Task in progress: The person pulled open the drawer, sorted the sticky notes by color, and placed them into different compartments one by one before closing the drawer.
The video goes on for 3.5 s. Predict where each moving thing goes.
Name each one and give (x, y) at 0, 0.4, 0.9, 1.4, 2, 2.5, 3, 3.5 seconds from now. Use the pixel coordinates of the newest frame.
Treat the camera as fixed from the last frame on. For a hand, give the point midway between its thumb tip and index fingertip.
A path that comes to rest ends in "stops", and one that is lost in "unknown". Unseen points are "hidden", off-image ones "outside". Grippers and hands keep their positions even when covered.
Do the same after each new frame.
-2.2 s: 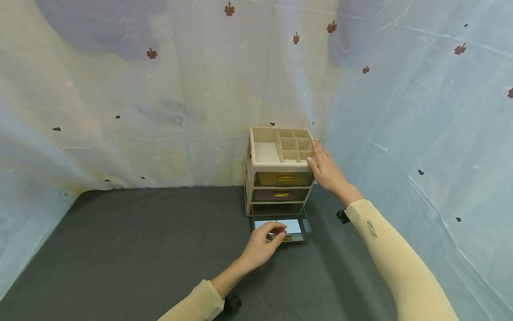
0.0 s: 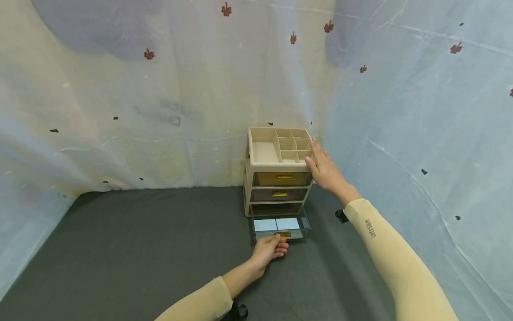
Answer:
translucent green drawer with gold handle: (280, 227) (280, 226) (279, 224) (278, 220) (276, 216) (275, 213) (275, 211) (275, 209)
left hand: (280, 240) (280, 237) (280, 235) (278, 230) (277, 224) (276, 220) (274, 216) (274, 212)

